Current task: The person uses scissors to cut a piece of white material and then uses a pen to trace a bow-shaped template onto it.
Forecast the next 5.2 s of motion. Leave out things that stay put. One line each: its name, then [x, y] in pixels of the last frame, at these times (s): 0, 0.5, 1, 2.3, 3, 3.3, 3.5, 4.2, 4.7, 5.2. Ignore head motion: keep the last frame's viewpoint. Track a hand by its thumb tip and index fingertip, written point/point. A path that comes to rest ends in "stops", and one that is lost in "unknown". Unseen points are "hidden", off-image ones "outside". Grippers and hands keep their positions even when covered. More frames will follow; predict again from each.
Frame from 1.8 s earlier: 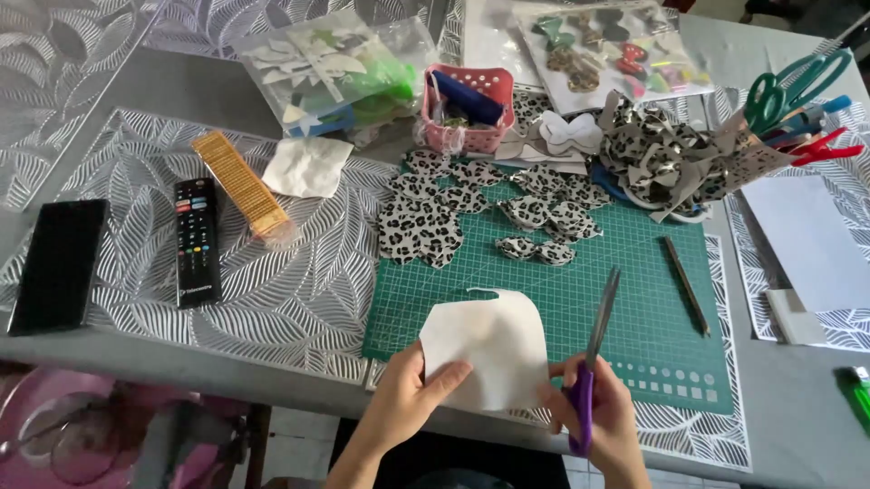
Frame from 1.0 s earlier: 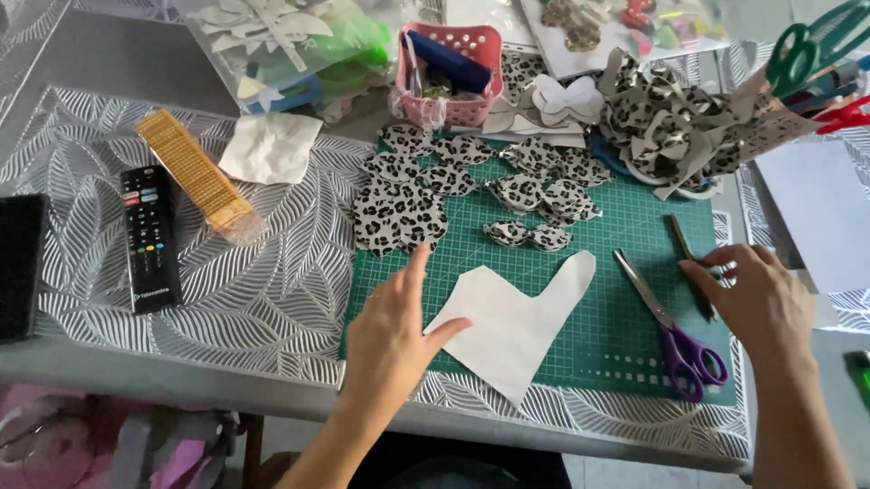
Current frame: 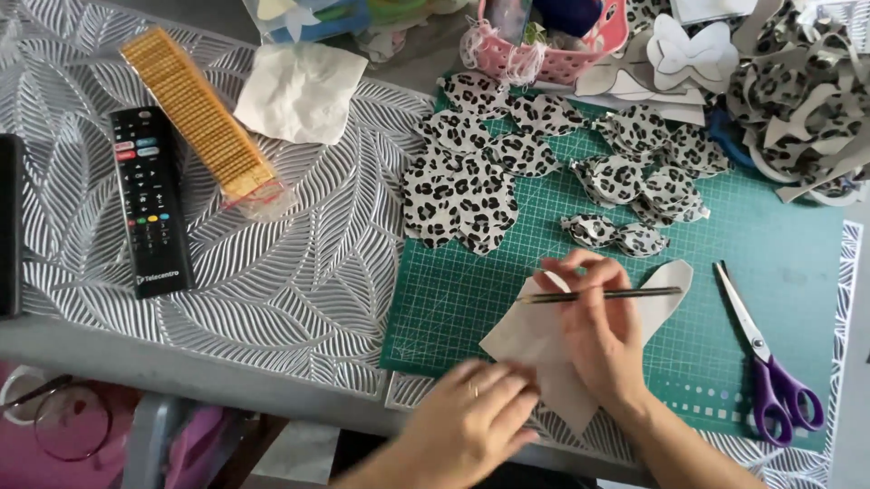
dark brown pencil: [601, 295] [662, 229] [646, 251] [630, 194] [620, 202] [617, 207] [613, 207] [594, 213] [578, 208] [593, 218]
left hand: [539, 429]/[537, 391] [521, 340]/[560, 284] [511, 341]/[553, 280] [506, 348]/[559, 272] [501, 352]/[557, 269] [497, 353]/[558, 267] [497, 352]/[555, 268] stops
right hand: [588, 286]/[578, 291] [609, 273]/[601, 291] [563, 315]/[582, 320] [563, 281]/[586, 290] [562, 280]/[585, 290] [563, 283]/[585, 292] [560, 285]/[581, 294] [550, 289]/[576, 295] [542, 294]/[569, 296] [552, 291]/[577, 297]

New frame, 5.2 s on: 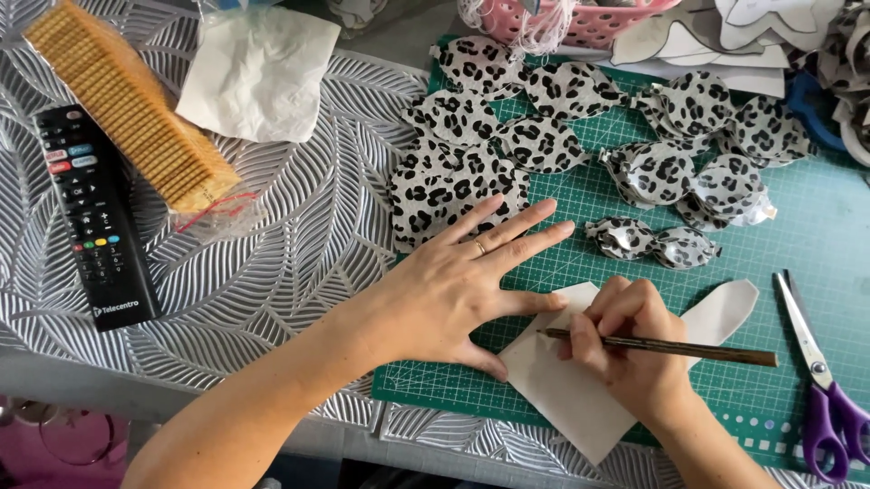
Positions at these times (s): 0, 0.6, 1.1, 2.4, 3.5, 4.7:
dark brown pencil: [658, 345] [693, 330] [648, 338] [629, 353] [627, 370] [616, 380]
left hand: [506, 386]/[578, 301] [505, 387]/[587, 304] [507, 389]/[581, 314] [502, 378]/[567, 314] [497, 377]/[557, 311] [495, 377]/[560, 306]
right hand: [578, 321]/[609, 332] [625, 330]/[645, 320] [571, 329]/[599, 334] [553, 344]/[585, 350] [546, 349]/[582, 358] [538, 373]/[570, 369]

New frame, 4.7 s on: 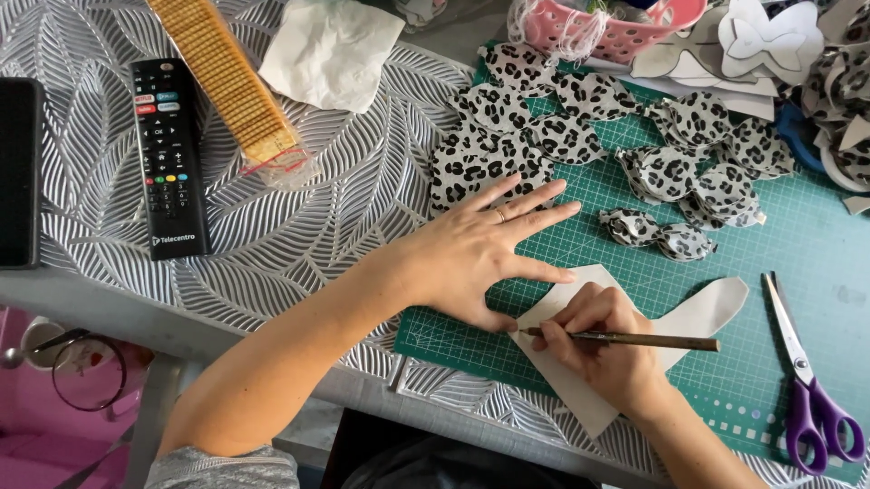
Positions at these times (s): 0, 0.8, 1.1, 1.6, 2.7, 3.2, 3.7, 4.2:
dark brown pencil: [620, 338] [617, 342] [615, 343] [737, 335] [702, 299] [684, 304] [675, 307] [671, 308]
left hand: [510, 335]/[573, 275] [510, 335]/[574, 277] [512, 335]/[574, 276] [552, 349]/[586, 278] [545, 333]/[563, 272] [540, 333]/[565, 268] [537, 335]/[580, 258] [537, 336]/[573, 258]
right hand: [550, 333]/[580, 328] [547, 341]/[572, 339] [545, 343]/[572, 339] [649, 309]/[673, 307] [628, 264]/[653, 280] [608, 268]/[633, 278] [602, 269]/[624, 282] [595, 274]/[618, 285]

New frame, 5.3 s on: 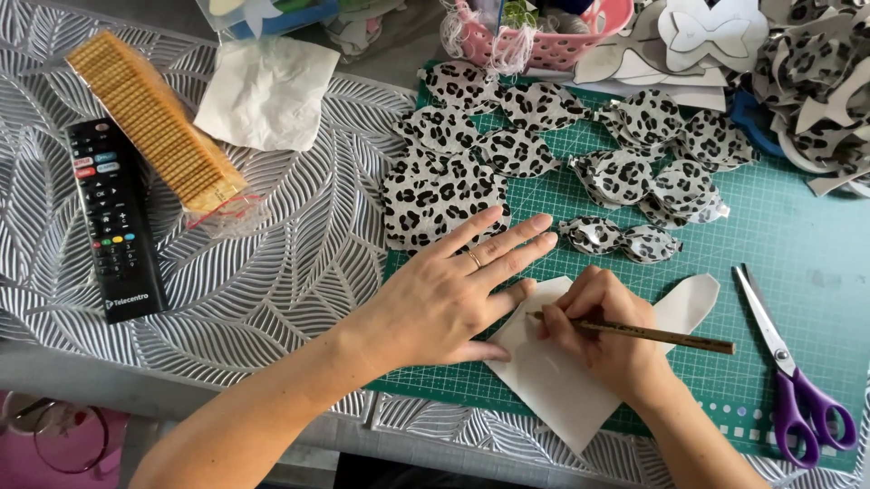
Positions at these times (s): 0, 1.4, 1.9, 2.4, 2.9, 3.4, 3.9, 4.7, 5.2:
dark brown pencil: [631, 331] [646, 314] [657, 313] [680, 312] [664, 315] [659, 316] [681, 319] [677, 328] [675, 327]
left hand: [506, 363]/[528, 279] [507, 362]/[522, 289] [507, 361]/[519, 291] [511, 361]/[519, 294] [510, 361]/[522, 291] [509, 362]/[519, 291] [512, 361]/[527, 289] [513, 366]/[558, 285] [511, 365]/[552, 286]
right hand: [549, 312]/[578, 320] [569, 285]/[591, 292] [580, 279]/[604, 293] [601, 274]/[628, 291] [586, 277]/[612, 292] [584, 278]/[609, 292] [601, 285]/[626, 297] [595, 289]/[620, 304] [595, 292]/[619, 311]

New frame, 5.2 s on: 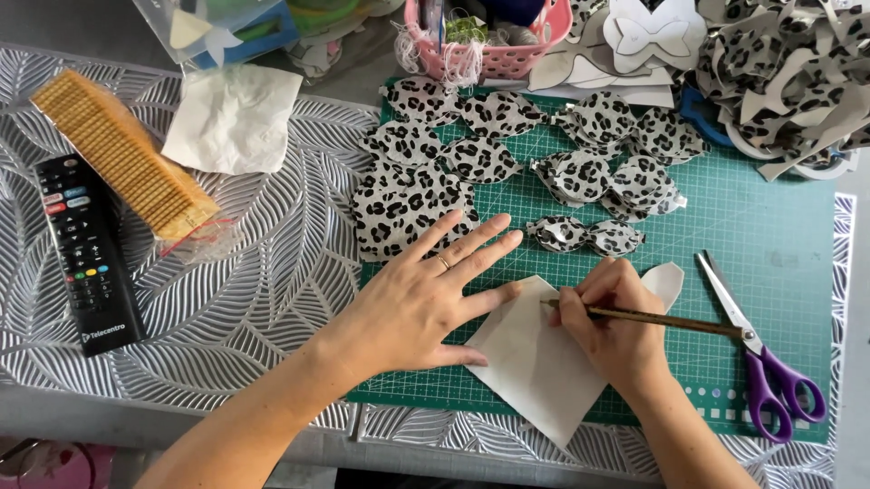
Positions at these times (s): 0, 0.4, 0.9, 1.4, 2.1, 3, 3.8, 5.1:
dark brown pencil: [640, 316] [638, 320] [631, 327] [629, 329] [619, 336] [608, 343] [610, 349] [609, 352]
left hand: [489, 366]/[521, 286] [489, 366]/[521, 286] [485, 368]/[526, 285] [485, 366]/[523, 285] [484, 369]/[521, 286] [489, 373]/[524, 285] [488, 345]/[520, 289] [491, 346]/[520, 289]
right hand: [565, 289]/[587, 306] [560, 297]/[587, 315] [553, 307]/[579, 321] [550, 310]/[576, 323] [541, 319]/[569, 328] [528, 331]/[552, 337] stops

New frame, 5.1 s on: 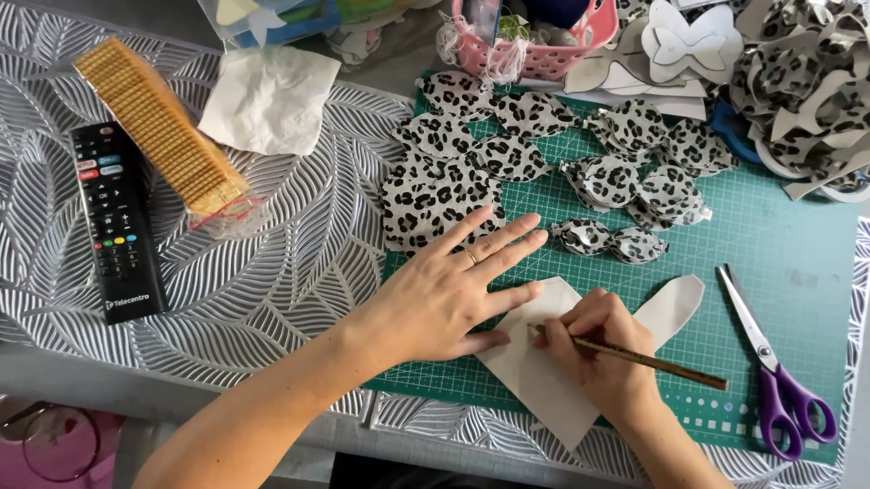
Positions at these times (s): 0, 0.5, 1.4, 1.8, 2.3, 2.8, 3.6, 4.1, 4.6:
dark brown pencil: [628, 355] [625, 357] [625, 360] [626, 363] [640, 367] [626, 378] [619, 380] [615, 387] [602, 394]
right hand: [547, 324]/[577, 337] [545, 329]/[574, 339] [547, 333]/[572, 343] [544, 341]/[570, 351] [558, 348]/[577, 341] [551, 344]/[573, 360] [545, 349]/[569, 364] [536, 358]/[560, 368] [517, 372]/[548, 376]

